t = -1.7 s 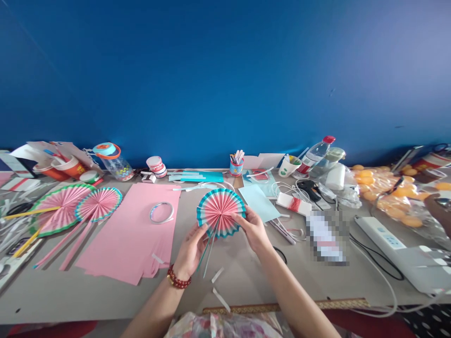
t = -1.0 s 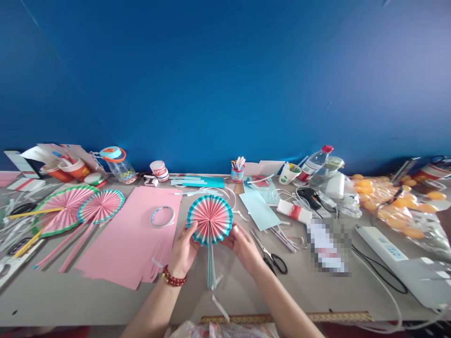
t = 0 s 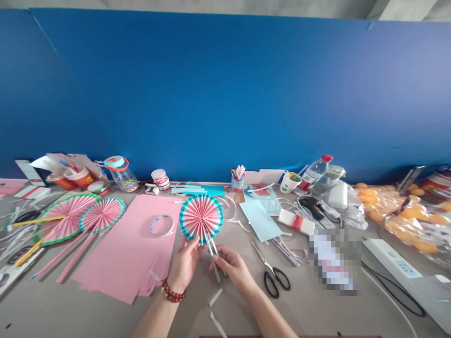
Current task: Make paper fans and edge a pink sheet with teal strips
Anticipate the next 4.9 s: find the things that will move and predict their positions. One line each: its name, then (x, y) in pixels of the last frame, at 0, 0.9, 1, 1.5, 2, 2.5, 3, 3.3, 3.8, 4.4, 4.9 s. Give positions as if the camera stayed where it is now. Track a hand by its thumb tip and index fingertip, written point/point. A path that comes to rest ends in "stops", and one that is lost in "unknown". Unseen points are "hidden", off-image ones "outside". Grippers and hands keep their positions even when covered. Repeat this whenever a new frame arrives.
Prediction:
small pink paper fan with teal edge and light blue handles: (202, 219) (198, 219) (200, 219) (195, 233) (193, 236) (194, 235) (199, 238) (200, 235) (185, 211) (177, 185) (175, 184)
left hand: (199, 236)/(195, 232) (211, 245)/(213, 257) (209, 243)/(206, 260) (200, 254)/(201, 255) (181, 278)/(176, 290) (192, 264)/(191, 269) (189, 265)/(188, 268) (185, 258)/(185, 263) (167, 231)/(168, 236) (160, 199)/(161, 201) (161, 197)/(161, 199)
right hand: (215, 256)/(211, 256) (211, 263)/(211, 276) (212, 262)/(212, 275) (228, 241)/(225, 249) (224, 245)/(223, 255) (222, 248)/(224, 259) stops

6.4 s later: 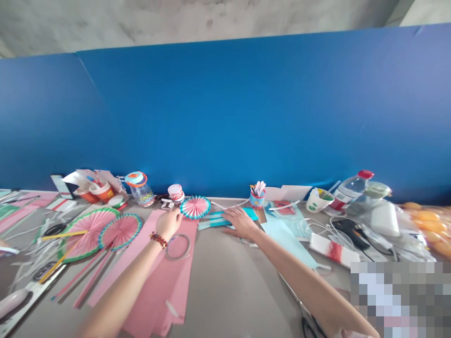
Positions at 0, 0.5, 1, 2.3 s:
pink paper sheet: (156, 274) (156, 274) (156, 274) (154, 308)
thin roll of tape: (178, 247) (178, 247) (178, 247) (192, 273)
left hand: (181, 213)/(180, 218) (169, 222)/(172, 223) (153, 257)/(152, 245) (138, 265)/(131, 264)
right hand: (223, 230)/(221, 215) (222, 236)/(218, 223) (182, 281)/(176, 262) (201, 286)/(200, 286)

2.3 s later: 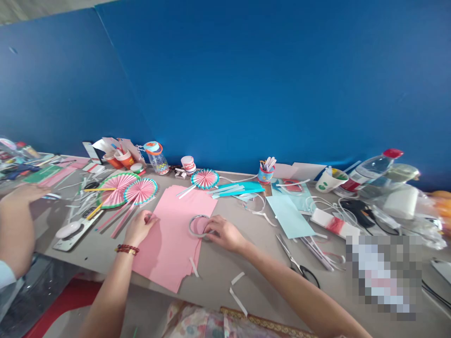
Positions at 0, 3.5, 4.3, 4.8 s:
pink paper sheet: (171, 237) hidden (215, 245) (256, 252)
thin roll of tape: (200, 226) hidden hidden (185, 215)
right hand: (208, 235)/(206, 235) outside/(182, 310) (250, 249)/(243, 241) (286, 252)/(280, 240)

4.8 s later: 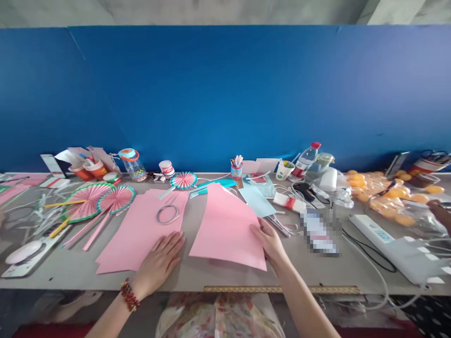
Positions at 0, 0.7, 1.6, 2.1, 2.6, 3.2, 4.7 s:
pink paper sheet: (229, 230) (217, 241) (216, 244) (215, 240) (216, 237) stops
left hand: (178, 259)/(185, 240) (153, 277)/(160, 259) (191, 260)/(196, 261) (194, 240)/(190, 228) (192, 240)/(194, 226) (219, 268)/(221, 235) (212, 261)/(218, 236)
right hand: (251, 225)/(248, 220) (237, 231)/(238, 220) (252, 256)/(239, 240) (242, 237)/(242, 222) (242, 231)/(236, 214) (241, 228)/(235, 221) (243, 228)/(237, 223)

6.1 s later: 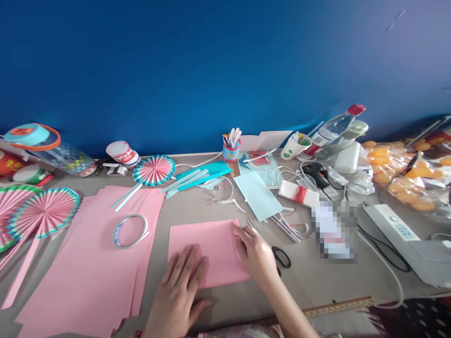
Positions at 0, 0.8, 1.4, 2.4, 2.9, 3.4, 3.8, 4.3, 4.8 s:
slim craft knife: (285, 228) (285, 228) (285, 228) (285, 228) (285, 228) (285, 228) (285, 228) (285, 228) (285, 217)
left hand: (201, 288)/(208, 258) (211, 306)/(207, 260) (210, 308)/(206, 262) (165, 334)/(172, 303) outside/(200, 291) outside/(189, 291) outside/(168, 298) (172, 326)/(175, 296) (201, 282)/(209, 255)
right hand: (241, 238)/(233, 227) (216, 286)/(207, 270) (222, 320)/(209, 289) (219, 320)/(210, 288) (245, 305)/(232, 287) (262, 305)/(248, 285) (262, 305)/(247, 286) (304, 264)/(292, 251) (293, 225)/(290, 223)

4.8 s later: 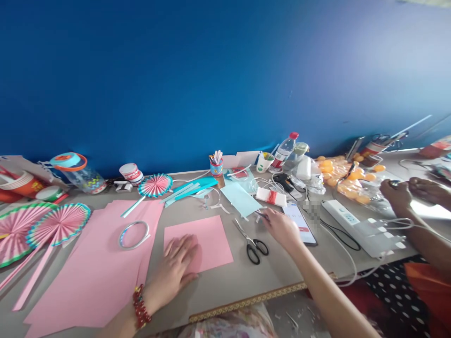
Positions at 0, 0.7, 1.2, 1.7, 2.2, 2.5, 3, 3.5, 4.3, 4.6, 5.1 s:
slim craft knife: (261, 215) (251, 239) (246, 237) (249, 237) (241, 243) (239, 251) (242, 262) (242, 267) (242, 269) (241, 271) (239, 272)
left hand: (195, 273)/(201, 248) (200, 244)/(198, 225) (203, 239)/(199, 219) (201, 239)/(204, 227) (197, 239)/(203, 226) (197, 243)/(203, 226) (212, 285)/(219, 255) (213, 309)/(224, 263) stops
right hand: (265, 218)/(264, 218) (254, 244)/(251, 241) (249, 242)/(247, 239) (253, 240)/(250, 236) (253, 249)/(247, 244) (251, 254)/(245, 250) (255, 262)/(246, 257) (257, 268)/(247, 263) (258, 271)/(247, 265) (257, 274)/(246, 267) (253, 275)/(243, 268)

